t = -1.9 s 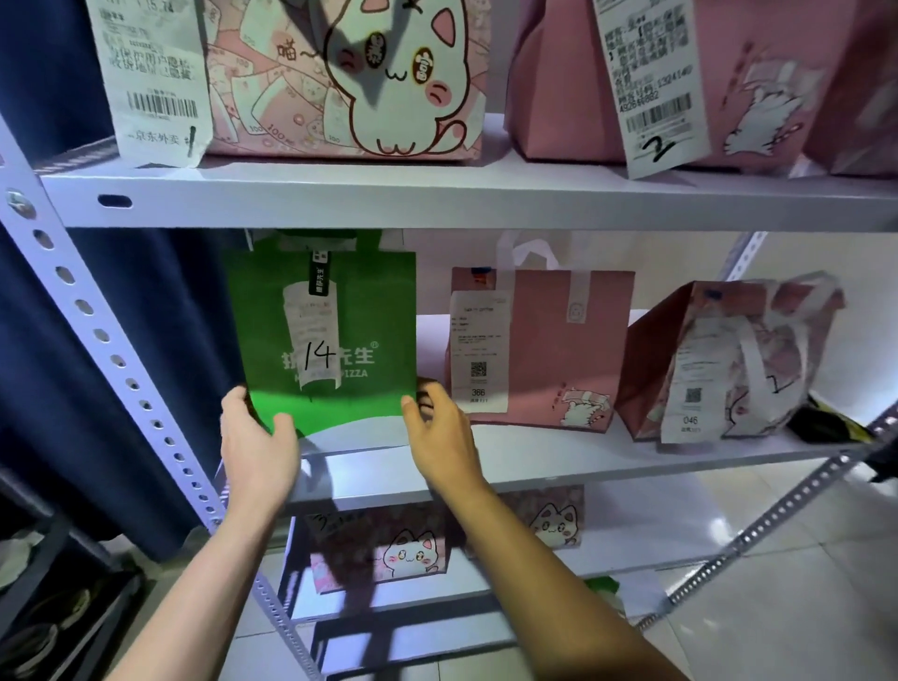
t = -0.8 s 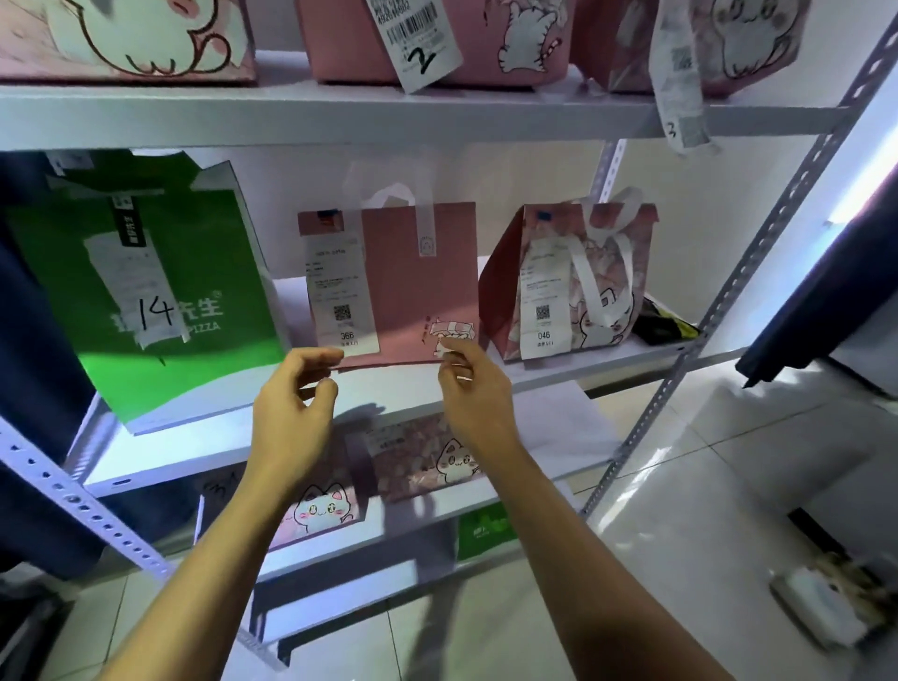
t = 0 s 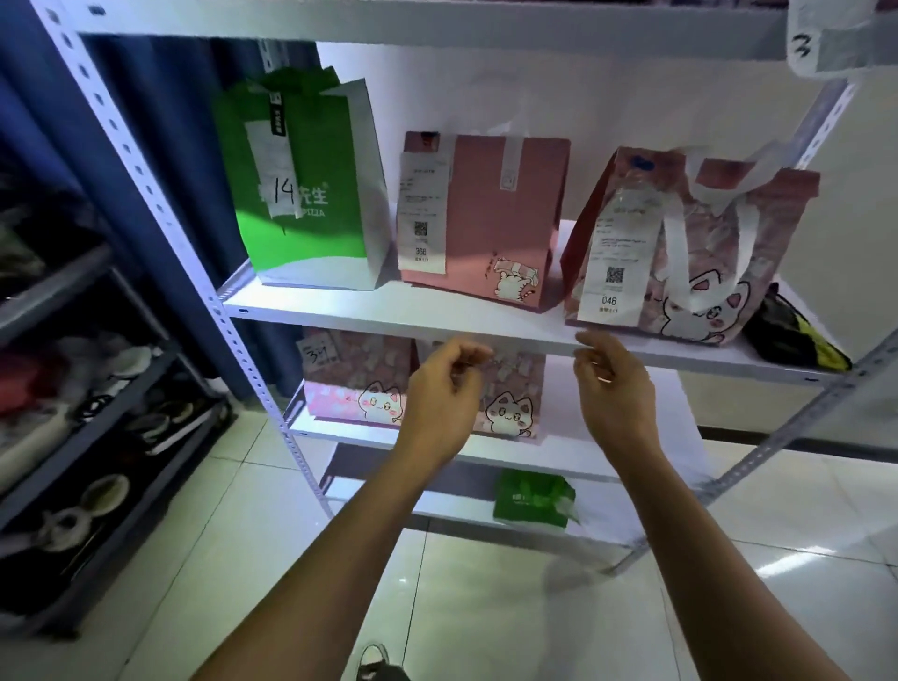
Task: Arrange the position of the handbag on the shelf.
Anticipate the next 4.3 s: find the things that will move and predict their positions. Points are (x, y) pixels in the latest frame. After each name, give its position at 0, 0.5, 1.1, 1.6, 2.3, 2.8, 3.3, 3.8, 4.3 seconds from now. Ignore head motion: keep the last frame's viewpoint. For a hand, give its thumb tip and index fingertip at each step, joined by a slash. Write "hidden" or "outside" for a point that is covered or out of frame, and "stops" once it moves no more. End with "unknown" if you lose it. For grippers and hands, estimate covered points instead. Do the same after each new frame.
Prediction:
pink cat-pattern bag labeled 34: (356, 379) (356, 379) (356, 379) (356, 379) (347, 381) (355, 432) (382, 441) (442, 395) (506, 360)
left hand: (473, 370)/(491, 355) (452, 389)/(467, 373) (371, 412)/(384, 397) (326, 411)/(341, 397) (308, 400)/(321, 387) (325, 407)/(329, 370) (376, 404)/(377, 397) (454, 333)/(456, 321) (469, 162)/(496, 118)
right hand: (584, 356)/(579, 334) (541, 355)/(531, 335) (446, 394)/(439, 378) (401, 373)/(401, 373) (384, 373)/(385, 371) (392, 417)/(387, 416) (431, 414)/(450, 390) (500, 343)/(495, 334) (596, 324)/(592, 316)

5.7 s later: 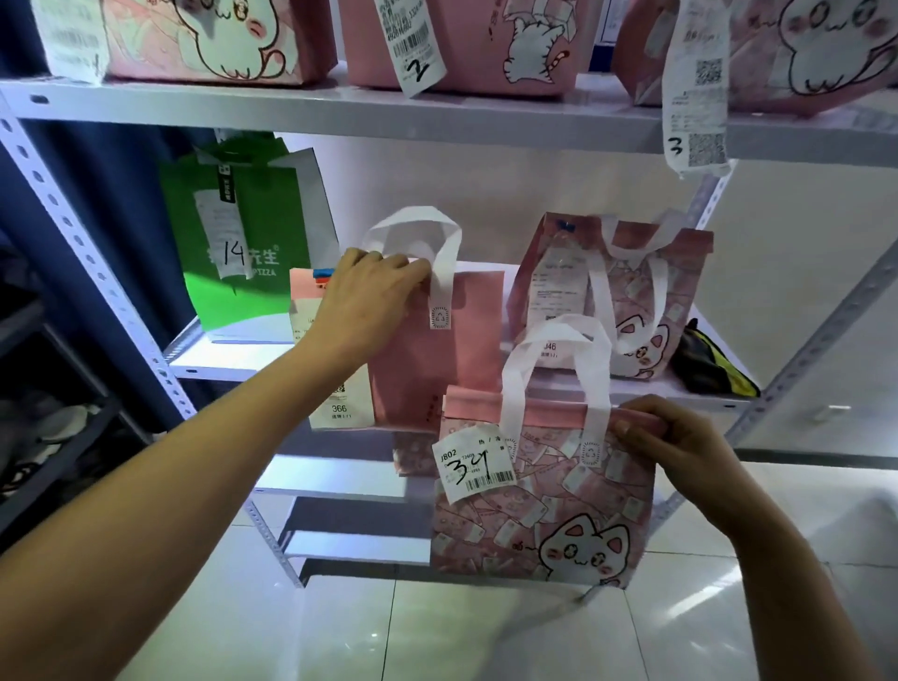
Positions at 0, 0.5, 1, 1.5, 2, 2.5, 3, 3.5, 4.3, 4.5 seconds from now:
pink cat-pattern bag labeled 34: (544, 489) (532, 509) (512, 523) (468, 507) (423, 531) (393, 511) (381, 504) (382, 496) (395, 362) (401, 316)
plain pink bag labeled 366: (407, 351) (367, 401) (315, 449) (295, 499) (309, 444) (328, 433) (323, 426) (328, 442) stops
left hand: (400, 284)/(411, 281) (352, 348)/(361, 346) (285, 408)/(297, 403) (275, 463)/(281, 456) (291, 419)/(301, 422) (302, 406)/(312, 401) (297, 449)/(308, 421) (278, 464)/(291, 453) (276, 350)/(281, 348) (283, 306)/(288, 301)
right hand: (625, 434)/(614, 429) (607, 449)/(595, 448) (578, 446)/(566, 445) (526, 443)/(517, 444) (483, 478)/(473, 479) (442, 463)/(450, 472) (428, 457)/(425, 460) (434, 447)/(429, 446) (470, 329)/(489, 304) (471, 332)/(469, 315)

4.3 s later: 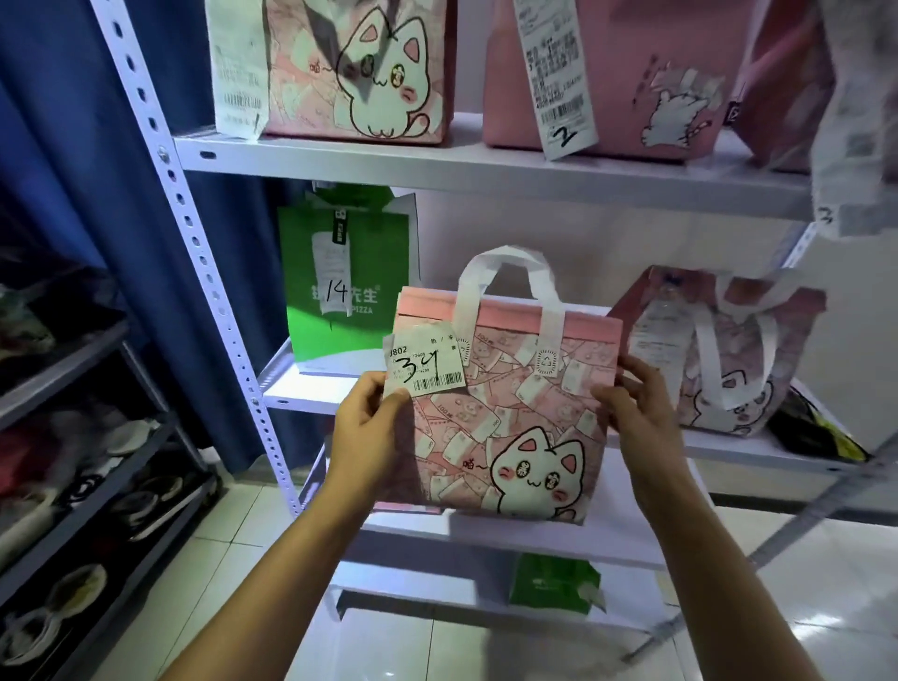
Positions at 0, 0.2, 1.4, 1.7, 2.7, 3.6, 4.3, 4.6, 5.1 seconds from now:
pink cat-pattern bag labeled 34: (502, 407) (510, 360) (513, 334) (511, 326) (514, 312) stops
pink cat-pattern bag labeled 046: (723, 351) (723, 351) (723, 351) (723, 351) (723, 351) (690, 339) stops
left hand: (402, 393)/(409, 392) (412, 350)/(419, 347) (443, 343)/(435, 315) (440, 359)/(432, 311) (590, 368)/(596, 336) (645, 411)/(647, 391) (632, 409)/(635, 394) (559, 399)/(562, 382) (460, 371)/(462, 366)
right hand: (598, 383)/(613, 357) (595, 385)/(596, 369) (578, 363)/(589, 351) (566, 371)/(587, 345) (766, 398)/(764, 380) (755, 385)/(768, 363) (775, 392)/(776, 376) (775, 376)/(795, 364) (562, 397)/(581, 352)

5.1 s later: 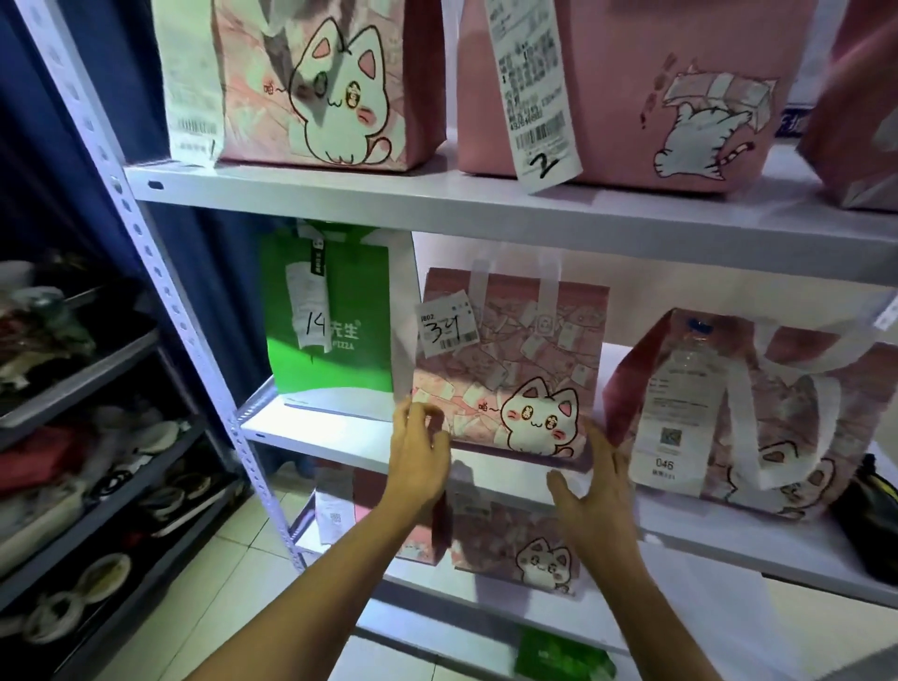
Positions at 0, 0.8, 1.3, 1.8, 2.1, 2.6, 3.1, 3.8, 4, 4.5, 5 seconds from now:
plain pink bag labeled 366: (368, 513) (368, 513) (368, 513) (368, 513) (368, 513) (368, 513) (368, 513) (368, 513) (368, 513) (390, 499) (397, 481)
left hand: (439, 426)/(442, 418) (303, 403)/(285, 377) (281, 387)/(267, 348) (303, 405)/(301, 373) (360, 418)/(375, 393) (375, 499)/(395, 478) (361, 607)/(381, 584) (327, 605)/(340, 589) (315, 589)/(327, 567) (314, 539)/(321, 498) (313, 529)/(321, 491)
right hand: (551, 473)/(581, 419) (393, 417)/(409, 368) (339, 405)/(366, 364) (387, 414)/(404, 370) (454, 444)/(465, 401) (506, 530)/(514, 490) (464, 604)/(467, 569) (406, 594)/(408, 569) (402, 587)/(402, 560) (406, 558)/(425, 525) (396, 548)/(414, 524)

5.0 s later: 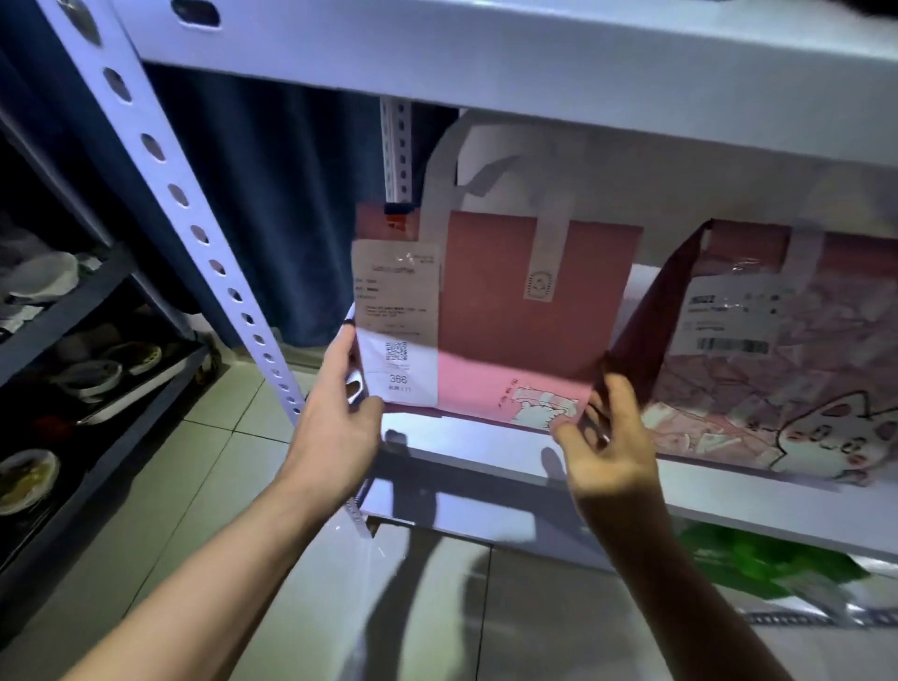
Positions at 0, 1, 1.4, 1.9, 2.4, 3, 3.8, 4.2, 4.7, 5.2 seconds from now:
plain pink bag labeled 366: (488, 320) (408, 312) stops
small green Mister Pizza bag: (772, 559) (772, 559) (772, 559) (772, 559) (772, 559) (773, 566) outside outside outside outside
left hand: (374, 395)/(382, 317) (671, 454)/(649, 389) (682, 460)/(671, 398) (674, 476)/(635, 402) (757, 603)/(752, 555) (729, 545)/(719, 517) outside outside outside outside
right hand: (554, 426)/(578, 380) outside (858, 506)/(889, 452) (866, 522)/outside outside (851, 588)/(841, 556) outside outside outside outside

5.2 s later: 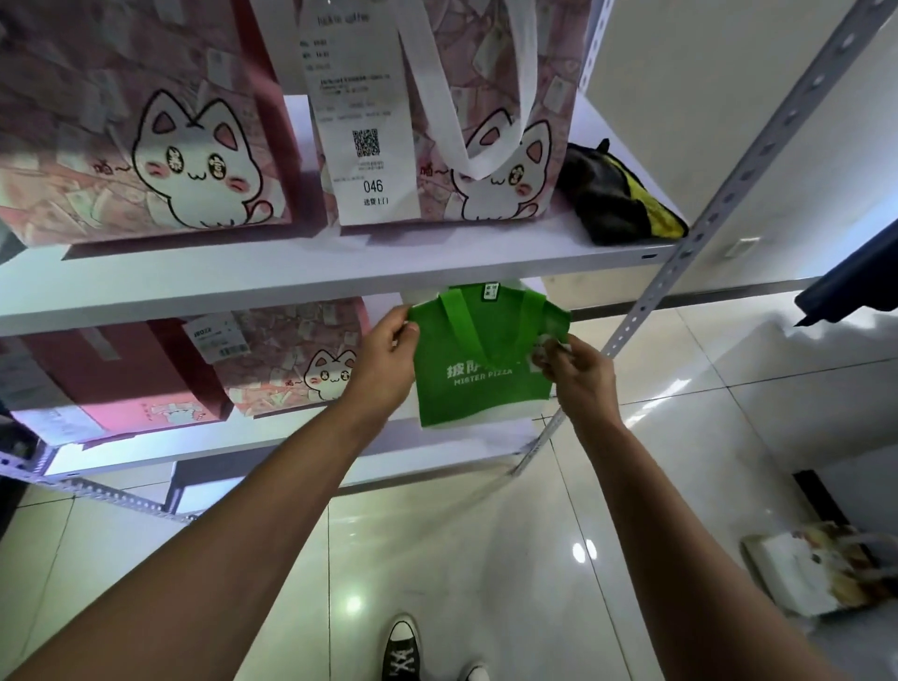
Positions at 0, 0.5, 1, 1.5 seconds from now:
small green Mister Pizza bag: (484, 358) (475, 344) (474, 329) (463, 322)
left hand: (412, 323)/(430, 314) (419, 344)/(425, 332) (421, 369)/(434, 366) (415, 360)/(422, 357)
right hand: (544, 341)/(533, 342) (525, 344)/(513, 350) (519, 361)/(519, 361) (513, 355)/(515, 350)

